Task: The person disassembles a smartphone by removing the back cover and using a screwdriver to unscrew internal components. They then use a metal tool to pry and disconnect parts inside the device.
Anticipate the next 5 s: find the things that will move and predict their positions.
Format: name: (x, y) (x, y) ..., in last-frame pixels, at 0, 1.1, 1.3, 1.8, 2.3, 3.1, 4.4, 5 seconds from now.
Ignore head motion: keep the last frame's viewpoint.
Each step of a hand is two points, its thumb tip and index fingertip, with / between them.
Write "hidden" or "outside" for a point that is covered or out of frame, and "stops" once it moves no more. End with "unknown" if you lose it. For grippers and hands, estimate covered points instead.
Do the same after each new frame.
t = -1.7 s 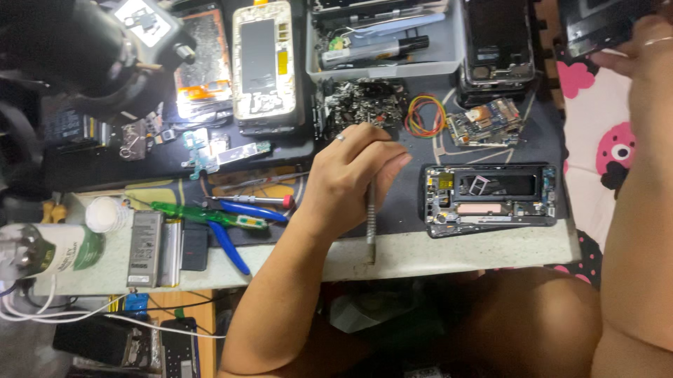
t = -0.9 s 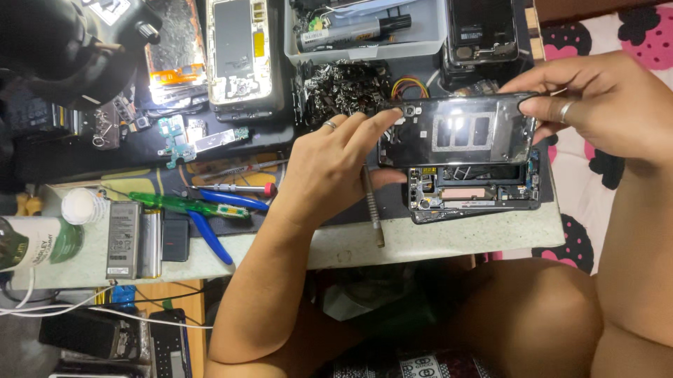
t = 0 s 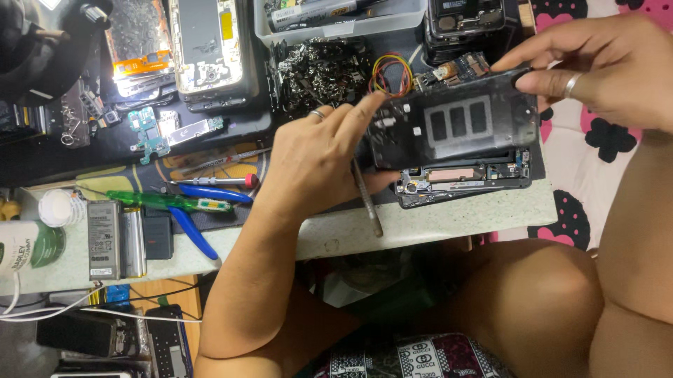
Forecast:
black phone back cover: (454, 121) (460, 159) (464, 159) (464, 158) (460, 159) (444, 158) (436, 143) (436, 143)
metal pry knife with ribbed handle: (362, 187) (393, 198) (392, 196) (391, 195) (390, 196) (382, 196) (94, 230) (107, 228)
purple phone chassis with black interior: (465, 16) outside outside outside outside (417, 13) (322, 177) (325, 184)
left hand: (396, 181)/(377, 89) (417, 203)/(408, 112) (417, 202)/(409, 112) (416, 202)/(408, 110) (413, 206)/(405, 110) (412, 196)/(397, 116) (44, 174)/(105, 155) (67, 163)/(109, 150)
right hand: (528, 78)/(506, 63) (446, 35)/outside (453, 43)/outside outside outside (486, 24)/(459, 22) (337, 147)/(315, 141) (374, 108)/(377, 103)

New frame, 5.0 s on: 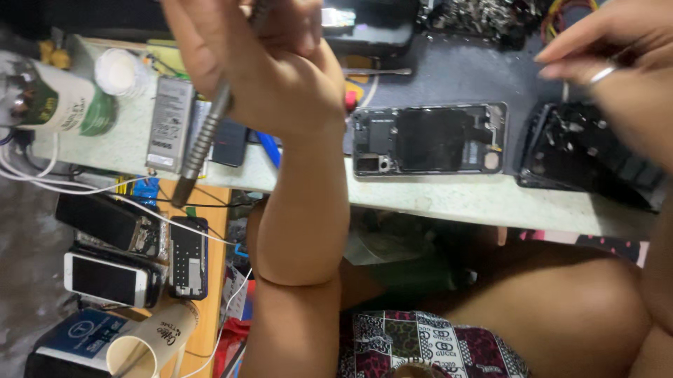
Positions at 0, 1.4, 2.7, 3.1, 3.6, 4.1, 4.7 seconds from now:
metal pry knife with ribbed handle: (217, 110) (242, 101) (257, 105) (266, 88) (285, 80) (286, 74) (390, 119)
purple phone chassis with black interior: (429, 141) (408, 130) (418, 140) (414, 130) (414, 130) (435, 108) outside
left hand: outside outside/(294, 17) (287, 6)/(313, 24) outside outside outside (505, 8)/(483, 6)
right hand: (547, 67)/(553, 63) (434, 171)/(426, 122) (444, 121)/(452, 113) (432, 175)/(459, 134) (422, 169)/(436, 128) (462, 163)/(462, 96) outside

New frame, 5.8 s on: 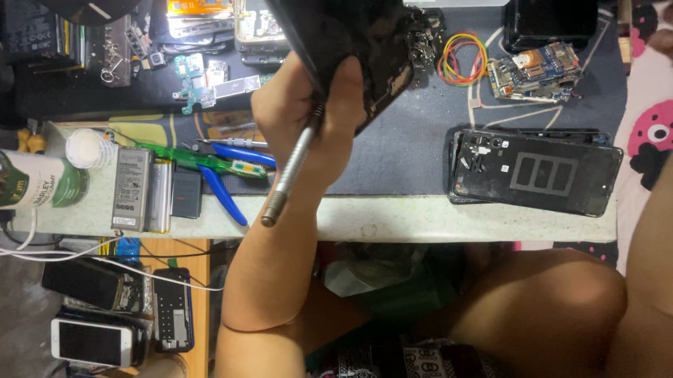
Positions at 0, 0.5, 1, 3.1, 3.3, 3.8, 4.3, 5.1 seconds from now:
metal pry knife with ribbed handle: (301, 147) (208, 154) (222, 161) (247, 128) (163, 114) (188, 117) (207, 119) (252, 137)
purple phone chassis with black interior: (347, 47) (260, 60) (267, 58) hidden hidden hidden hidden hidden
phone frame with orange flex cable: hidden (422, 151) (359, 167) (345, 173) (345, 173) (339, 167) (340, 163) (335, 165)
left hand: (348, 61)/(349, 66) (220, 45)/(241, 54) (238, 43)/(253, 52) (270, 48)/(248, 40) (247, 55)/(230, 60) (184, 69)/(212, 83) (174, 137)/(185, 122) (229, 142)/(227, 146)
right hand: (500, 107)/(496, 65) (493, 133)/(474, 110) (389, 155)/(382, 132) (427, 155)/(419, 84) (375, 209)/(350, 151) (367, 203)/(342, 158) (375, 200)/(348, 155) (361, 202)/(335, 163)

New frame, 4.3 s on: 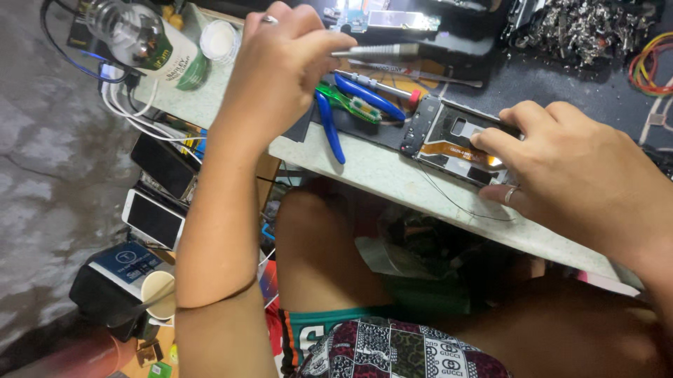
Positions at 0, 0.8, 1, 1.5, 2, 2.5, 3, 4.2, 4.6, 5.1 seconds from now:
metal pry knife with ribbed handle: (363, 50) (389, 85) (373, 79) (329, 62) stops
phone frame with orange flex cable: (468, 145) (466, 145) (464, 144) (461, 145) (459, 144) (476, 164) (476, 164) (455, 148) stops
silver screwdriver with red cap: (381, 87) (381, 87) (392, 88) (338, 32) (310, 31) (371, 61) (389, 61) (406, 55) (413, 62) (412, 62)
left hand: (327, 58)/(347, 45) (370, 82)/(367, 85) (379, 86)/(373, 85) (340, 46)/(330, 21) (320, 41)/outside (412, 88)/(337, 40) (422, 85)/(353, 34) (427, 79)/(387, 35) (433, 82)/(400, 32) (434, 82)/(401, 33)
right hand: (493, 197)/(485, 139) (483, 193)/(476, 143) (483, 194)/(478, 143) (481, 196)/(474, 137) (480, 196)/(477, 138) (532, 157)/(545, 117) (670, 157)/outside (455, 191)/(446, 140) stops

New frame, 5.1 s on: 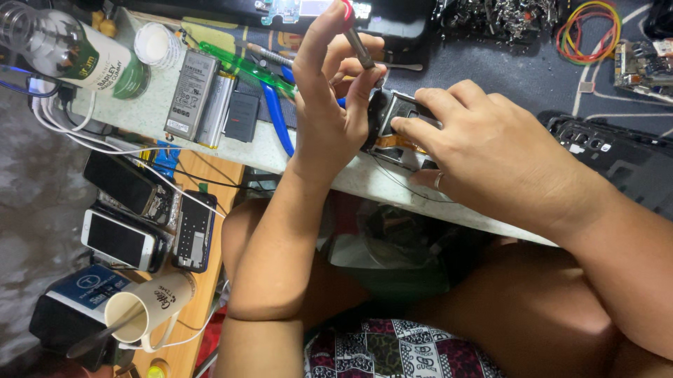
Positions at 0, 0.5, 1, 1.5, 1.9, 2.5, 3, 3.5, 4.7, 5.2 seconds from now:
phone frame with orange flex cable: (412, 133) (413, 133) (413, 133) (412, 137) (414, 132) (430, 140) stops
silver screwdriver with red cap: (359, 48) (362, 50) (370, 48) (371, 31) (367, 49) (375, 44) (369, 42) (371, 42) (344, 35) (361, 39)
left hand: (379, 67)/(329, 18) (379, 67)/(341, 22) (381, 71)/(355, 29) (391, 42)/outside (382, 48)/(356, 15) (380, 44)/(363, 3) (381, 47)/(361, 6) (385, 50)/(362, 2) (371, 54)/outside (382, 54)/(333, 2)
right hand: (418, 182)/(400, 127) (421, 179)/(402, 128) (420, 179)/(401, 126) (425, 181)/(398, 129) (424, 180)/(396, 124) (419, 87)/(427, 57) (418, 97)/(408, 65) (418, 95)/(409, 68) (405, 78)/(411, 71) (411, 93)/(404, 78)

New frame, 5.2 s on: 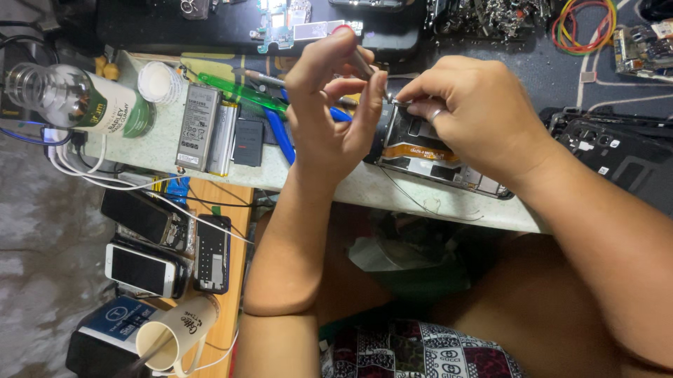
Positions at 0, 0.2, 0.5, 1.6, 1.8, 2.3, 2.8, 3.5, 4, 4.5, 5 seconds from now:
silver screwdriver with red cap: (363, 65) (368, 63) (371, 65) (385, 66) (382, 66) (380, 65) (382, 64) (381, 65) (362, 65) stops
left hand: (383, 76)/(335, 38) (387, 77)/(346, 38) (389, 76)/(356, 37) (399, 80)/(369, 42) (395, 73)/(370, 40) (392, 76)/(368, 44) (392, 74)/(370, 41) (389, 74)/(369, 38) (383, 75)/(336, 41) stops

